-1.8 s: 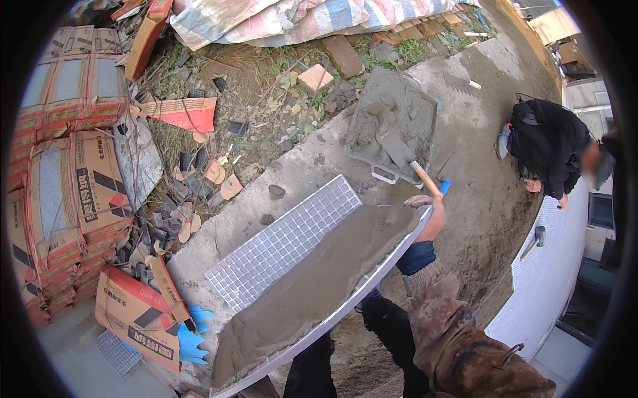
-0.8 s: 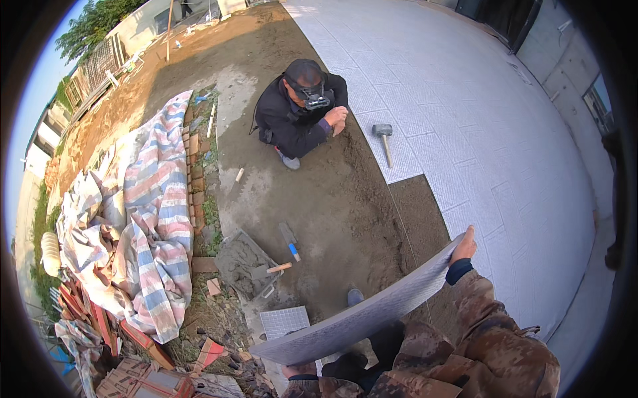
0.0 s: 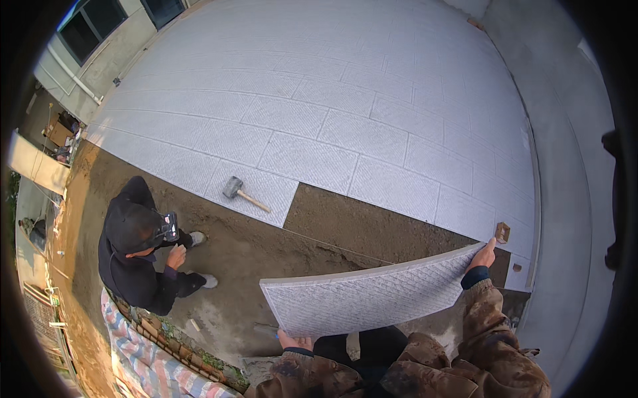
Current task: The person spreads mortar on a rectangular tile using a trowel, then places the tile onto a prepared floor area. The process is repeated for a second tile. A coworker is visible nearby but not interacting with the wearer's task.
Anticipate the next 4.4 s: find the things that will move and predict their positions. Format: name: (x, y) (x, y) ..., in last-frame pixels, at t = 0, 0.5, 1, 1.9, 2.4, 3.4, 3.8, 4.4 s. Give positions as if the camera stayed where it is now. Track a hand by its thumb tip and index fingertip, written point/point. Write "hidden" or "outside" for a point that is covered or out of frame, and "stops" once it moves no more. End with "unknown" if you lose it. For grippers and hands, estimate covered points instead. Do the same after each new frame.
large grey textured rectangular tile: (374, 298) (371, 262) (347, 234) (338, 223) (336, 222) (344, 217) (345, 217) (340, 219)
left hand: (279, 324)/(291, 321) (274, 282)/(288, 284) (276, 250)/(286, 257) (274, 237)/(282, 243) (273, 235)/(280, 245) (308, 226)/(301, 203) (308, 229)/(300, 204) (313, 229)/(302, 206)
right hand: (495, 238)/(482, 241) (476, 242)/(467, 249) (443, 234)/(441, 242) (420, 223)/(421, 232) (418, 225)/(420, 233) (400, 233)/(402, 239) (400, 232)/(402, 237) (406, 237)/(407, 241)

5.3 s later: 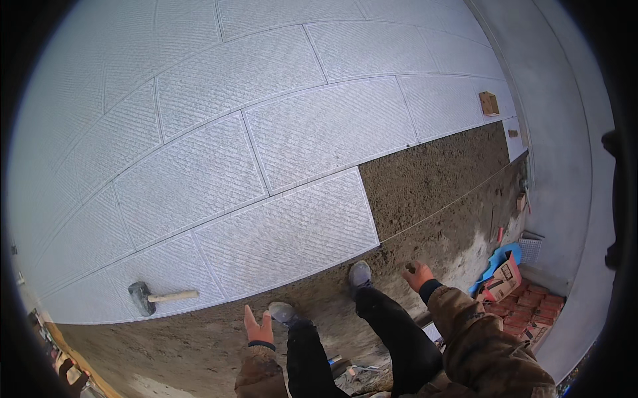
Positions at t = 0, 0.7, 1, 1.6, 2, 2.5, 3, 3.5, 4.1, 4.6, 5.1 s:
left hand: (267, 314)/(244, 306) (306, 385)/(303, 378) outside/(310, 393) outside (398, 395)/(398, 389) (448, 368)/(449, 360) (494, 327)/(492, 324) (492, 318)/(489, 313) (499, 343)/(495, 339) unknown
right hand: (403, 274)/(410, 268) (442, 319)/(441, 314) (456, 271)/(453, 265) (433, 265)/(431, 261) (415, 275)/(417, 263) (408, 315)/(413, 301) (402, 373)/(390, 362) (385, 393)/(368, 385) (418, 388)/(407, 382) (386, 384)/(379, 376) (392, 392)/(383, 382)

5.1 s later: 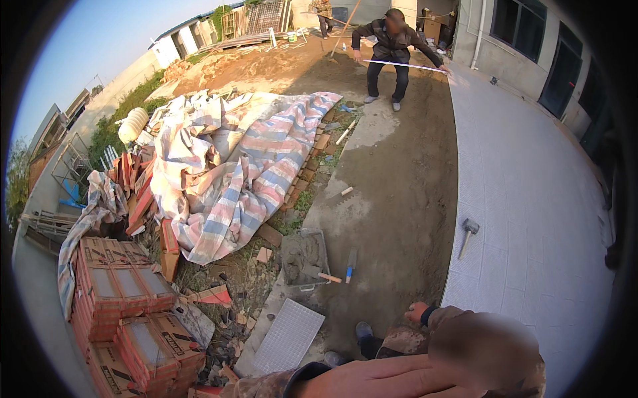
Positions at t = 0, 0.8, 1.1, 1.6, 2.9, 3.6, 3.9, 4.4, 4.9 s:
left hand: outside/(484, 397) outside (338, 351)/(342, 336) (327, 353)/(326, 340) (333, 348)/(332, 336) (335, 346)/(335, 333) (337, 345)/(336, 333) (340, 345)/(339, 333) (363, 352)/(369, 337)

